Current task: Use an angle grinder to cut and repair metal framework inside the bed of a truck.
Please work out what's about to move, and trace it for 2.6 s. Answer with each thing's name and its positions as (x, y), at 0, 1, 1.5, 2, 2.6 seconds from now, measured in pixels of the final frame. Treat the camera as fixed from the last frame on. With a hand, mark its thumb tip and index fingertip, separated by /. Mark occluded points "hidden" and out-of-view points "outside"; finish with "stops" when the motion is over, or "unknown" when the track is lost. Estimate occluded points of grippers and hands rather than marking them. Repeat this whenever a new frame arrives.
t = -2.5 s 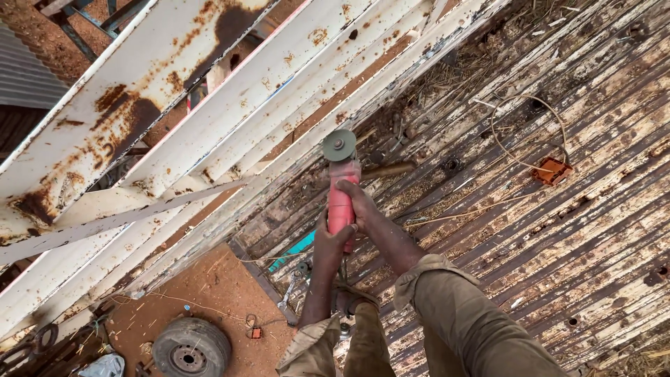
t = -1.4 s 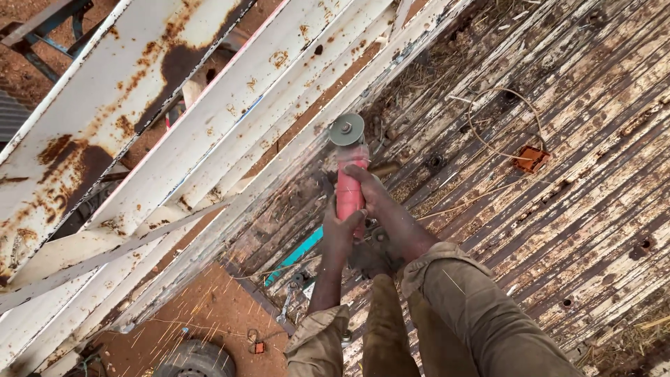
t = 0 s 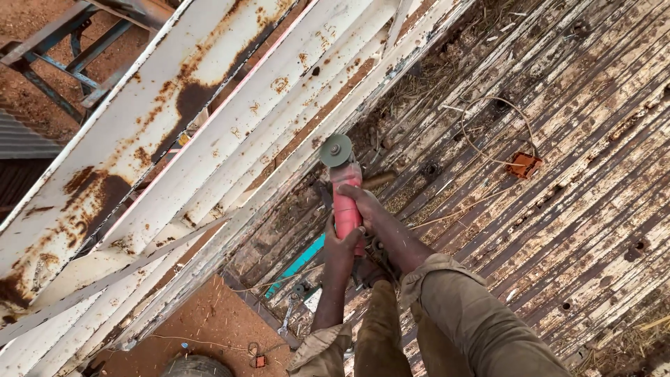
red angle grinder: (345, 191) (349, 179) stops
left hand: (360, 228)/(338, 211) (364, 218)/(344, 202) stops
right hand: (340, 188)/(338, 192) (344, 178)/(341, 182) stops

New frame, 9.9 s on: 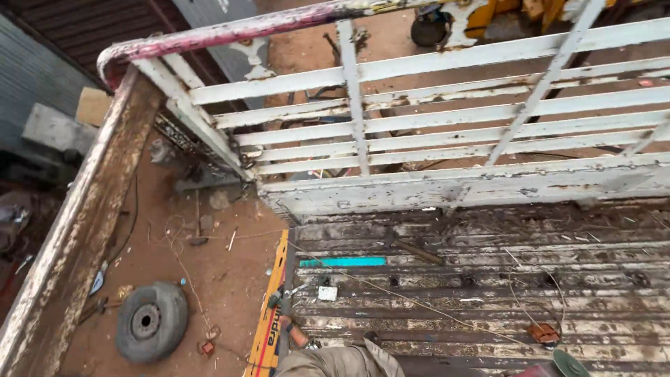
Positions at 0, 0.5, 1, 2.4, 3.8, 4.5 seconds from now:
red angle grinder: hidden hidden (403, 261) (416, 252) (413, 186) (413, 181)

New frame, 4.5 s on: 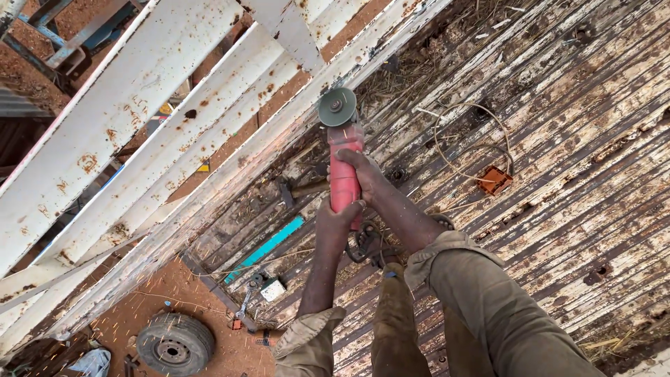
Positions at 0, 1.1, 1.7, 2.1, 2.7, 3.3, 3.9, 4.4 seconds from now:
red angle grinder: (343, 155) (343, 157) (344, 158) (346, 153) (354, 144) (351, 147) (355, 134) (349, 149)
left hand: (359, 204)/(350, 203) (356, 205)/(347, 201) (359, 205)/(347, 201) (333, 224)/(313, 198) (115, 62)/(102, 58) (90, 67)/(91, 122) (86, 98)/(102, 123) (94, 95)/(108, 131)
right hand: (338, 154)/(334, 158) (339, 157)/(334, 160) (339, 157)/(334, 159) (342, 152)/(337, 156) (350, 141)/(348, 144) (346, 142)/(343, 145) (351, 131)/(346, 136) (343, 146)/(340, 148)

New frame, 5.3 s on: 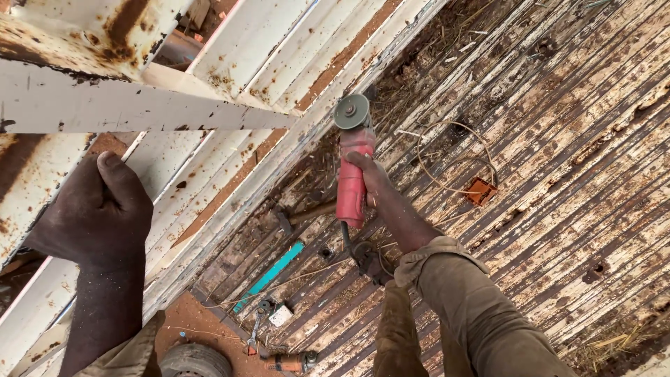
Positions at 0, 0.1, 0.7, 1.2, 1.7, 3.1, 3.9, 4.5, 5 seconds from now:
red angle grinder: (354, 159) (358, 153) (361, 150) (358, 153) (355, 156) (353, 157) (352, 147) (341, 168) (345, 161)
left hand: (96, 154)/(118, 190) (96, 167)/(108, 198) (98, 156)/(116, 195) (106, 157)/(124, 173) (111, 148)/(124, 166) (106, 160)/(118, 155) (93, 160)/(112, 160) (103, 168)/(120, 160) (104, 162)/(124, 166)
right hand: (349, 153)/(347, 157) (353, 153)/(352, 156) (356, 147)/(352, 151) (353, 149)/(352, 152) (349, 153)/(349, 156) (347, 154)/(345, 156) (347, 144)/(346, 146) (335, 164)/(335, 165) (340, 159)/(339, 160)

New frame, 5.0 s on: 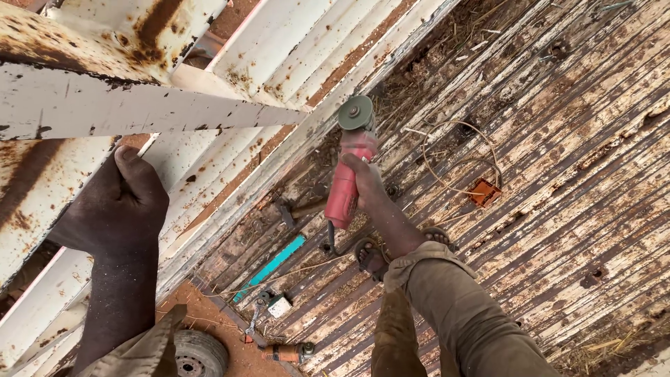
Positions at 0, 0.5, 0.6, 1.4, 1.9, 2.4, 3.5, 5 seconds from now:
red angle grinder: (351, 160) (351, 162) (349, 164) (352, 158) (362, 146) (355, 157) (380, 146) (385, 142)
left hand: (113, 157)/(132, 161) (116, 157)/(132, 163) (116, 153)/(133, 165) (114, 154)/(134, 165) (125, 152)/(134, 153) (140, 160)/(145, 168) (121, 209)/(109, 194) (148, 225)/(118, 213)
right hand: (345, 157)/(345, 159) (345, 158)/(344, 159) (343, 161)/(342, 163) (346, 156)/(345, 157) (354, 146)/(353, 149) (348, 154)/(348, 156) (375, 143)/(375, 145) (379, 137)/(378, 141)

